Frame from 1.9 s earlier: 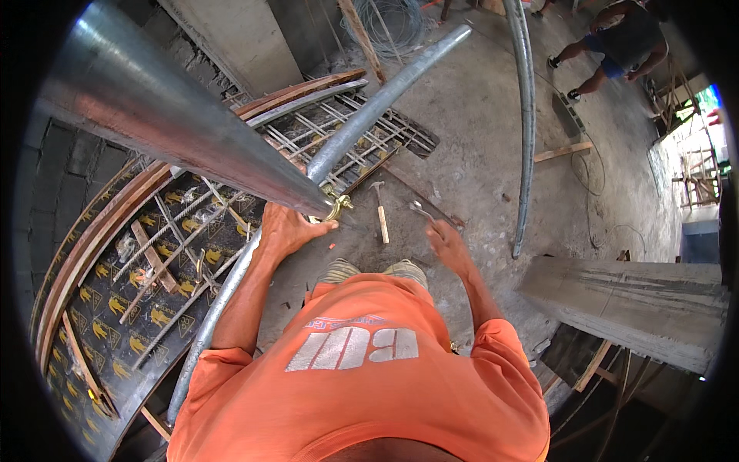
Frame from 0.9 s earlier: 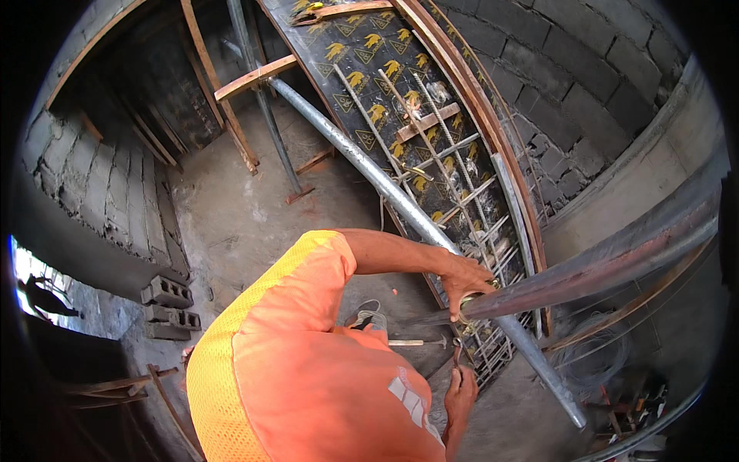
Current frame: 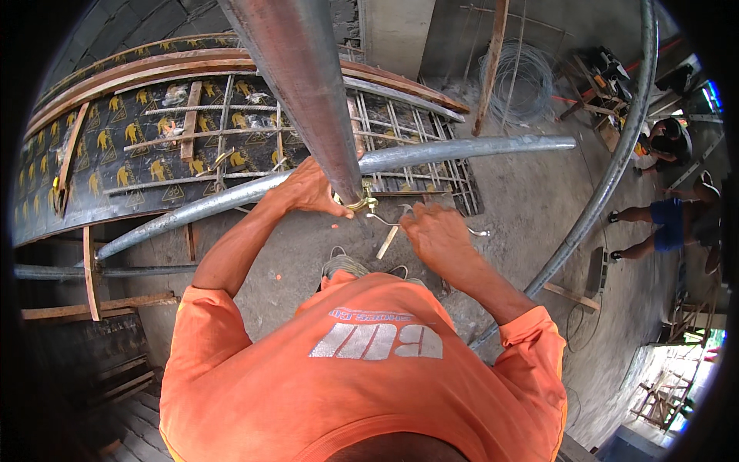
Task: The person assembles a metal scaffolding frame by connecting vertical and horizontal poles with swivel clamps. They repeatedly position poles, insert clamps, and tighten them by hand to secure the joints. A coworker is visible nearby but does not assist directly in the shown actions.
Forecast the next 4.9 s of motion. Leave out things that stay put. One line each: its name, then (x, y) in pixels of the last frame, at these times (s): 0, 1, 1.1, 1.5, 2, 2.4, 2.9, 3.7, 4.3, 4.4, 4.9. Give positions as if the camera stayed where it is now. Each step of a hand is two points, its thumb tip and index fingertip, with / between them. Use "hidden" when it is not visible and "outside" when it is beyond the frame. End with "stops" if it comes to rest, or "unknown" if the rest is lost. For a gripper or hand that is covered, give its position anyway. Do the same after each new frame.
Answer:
silver offset ring wrench: (425, 228) (423, 204) (423, 207) (336, 235) (372, 231) (431, 207) (428, 209) (419, 217) (404, 217) (387, 220) hidden
right hand: (412, 231)/(415, 228) (405, 214)/(413, 213) (410, 213)/(418, 213) (348, 231)/(331, 238) (368, 233)/(371, 233) (409, 218)/(426, 210) (408, 217)/(423, 212) (404, 223)/(422, 218) (387, 217)/(401, 216) (378, 217)/(390, 218) (372, 183)/(375, 179)

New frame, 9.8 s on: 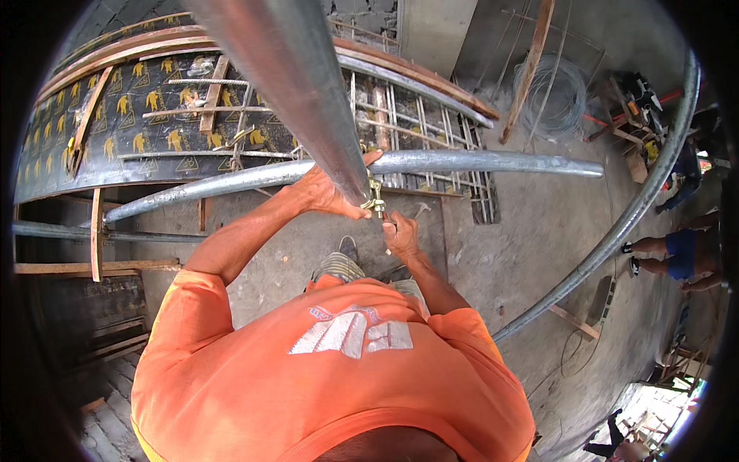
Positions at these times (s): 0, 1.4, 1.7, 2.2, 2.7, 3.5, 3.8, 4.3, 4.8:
silver offset ring wrench: (389, 225) (426, 225) (396, 234) (405, 225) (433, 217) (388, 229) (352, 242) (381, 238) (415, 230)
brass swivel clamp: (373, 198) (368, 197) (368, 201) (375, 200) (375, 199) (355, 202) (350, 203) (365, 199) (367, 201)
left hand: (360, 221)/(378, 151) (360, 223)/(372, 152) (357, 225)/(372, 156) (363, 219)/(380, 149) (364, 218)/(380, 149) (340, 225)/(357, 159) (336, 231)/(354, 163) (358, 225)/(372, 157) (356, 223)/(372, 156)
right hand: (376, 225)/(389, 228) (448, 222)/(459, 225) (401, 230)/(403, 232) (405, 225)/(408, 229) (439, 224)/(460, 224) (413, 232)/(416, 236) (353, 231)/(353, 227) (378, 232)/(384, 240) (421, 236)/(437, 234)

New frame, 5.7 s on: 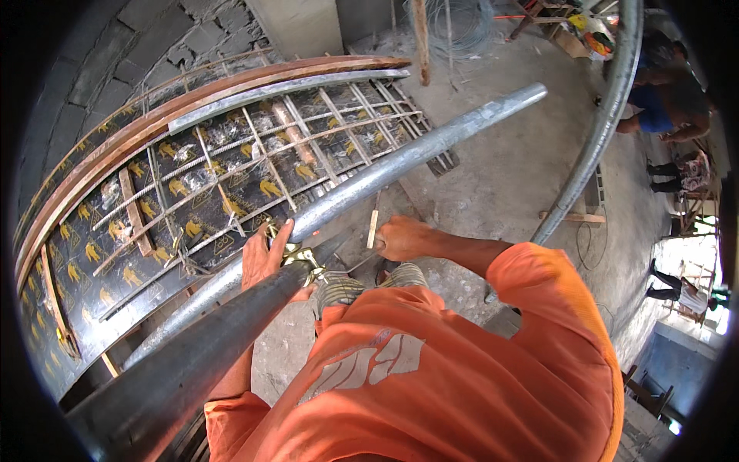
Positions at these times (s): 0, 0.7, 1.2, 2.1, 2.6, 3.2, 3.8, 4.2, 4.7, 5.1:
silver offset ring wrench: (360, 262) hidden hidden (344, 254) (354, 246) (372, 249) (369, 251) (367, 252) (347, 254) (402, 177)
brass swivel clamp: (303, 261) hidden hidden (308, 259) (314, 255) (318, 257) (310, 256) stops
left hand: (307, 289)/(286, 222) (296, 255)/(286, 191) (296, 254)/(284, 191) (316, 280)/(293, 221) (321, 283)/(295, 213) (316, 273)/(291, 209) (313, 281)/(290, 215) (314, 283)/(291, 218) (313, 284)/(288, 216) (321, 282)/(285, 213)
right hand: (382, 251)/(386, 247) (348, 202)/(351, 197) (367, 213)/(376, 200) (354, 250)/(359, 246) (353, 250)/(357, 248) (376, 258)/(391, 249) (378, 255)/(405, 240) (383, 245)/(385, 242) (348, 259)/(359, 257) (372, 196)/(384, 208)

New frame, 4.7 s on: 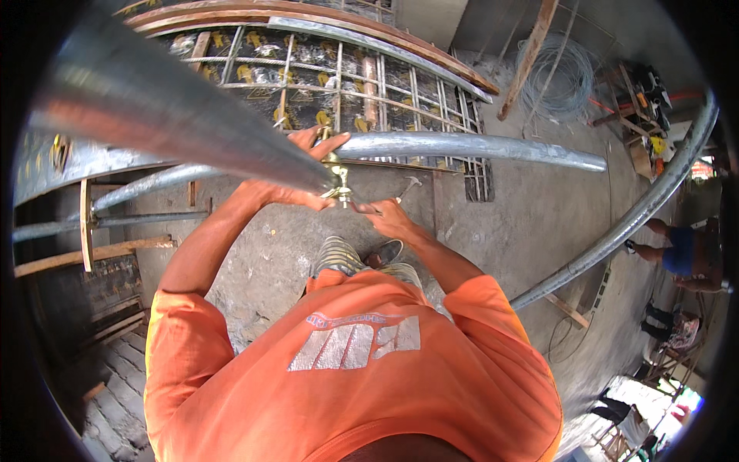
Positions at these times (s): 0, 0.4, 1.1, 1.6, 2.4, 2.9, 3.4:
silver offset ring wrench: (364, 209) (463, 153) (354, 108) (328, 124) (325, 151) stops
brass swivel clamp: (338, 182) (343, 179) (339, 168) (326, 154) (325, 180) (324, 186) (327, 197)
left hand: (327, 207)/(342, 135) (335, 208)/(342, 129) (351, 170)/(300, 159) (340, 167)/(319, 171) (341, 188)/(319, 194) (342, 196)/(319, 200) (300, 219)/(276, 204)
right hand: (362, 214)/(372, 219) (431, 153)/(431, 173) (348, 129)/(343, 128) (335, 136)/(333, 143) (334, 160)/(324, 157) (332, 168)/(322, 164) (336, 170)/(324, 165)

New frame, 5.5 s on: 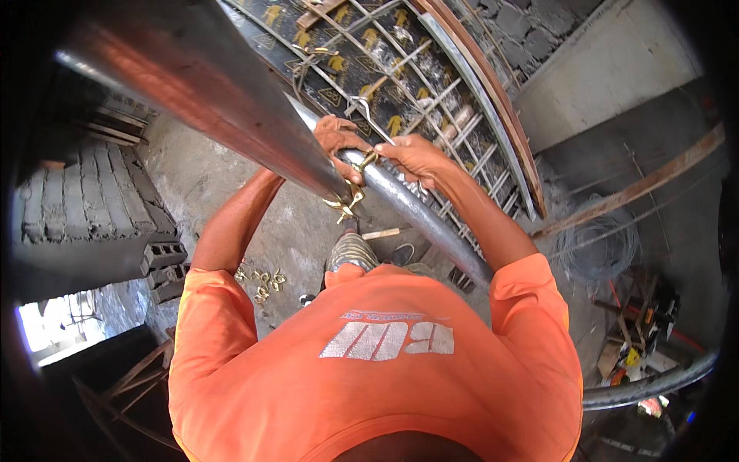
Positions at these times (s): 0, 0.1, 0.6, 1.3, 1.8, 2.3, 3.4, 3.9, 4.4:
silver offset ring wrench: (387, 139) (388, 139) (396, 143) (388, 139) (382, 145) (381, 147) (377, 146) (416, 165) (403, 171)
left hand: (355, 186)/(367, 152) (357, 186)/(367, 152) (361, 187)/(381, 146) (361, 188)/(370, 157) (357, 191)/(367, 157) stops
right hand: (376, 148)/(383, 160) (378, 145)/(386, 157) (385, 145)/(390, 159) (378, 145)/(383, 158) (372, 144)/(380, 162) (365, 139)/(379, 165) (360, 138)/(372, 164) (421, 155)/(419, 179) (394, 169)/(401, 193)

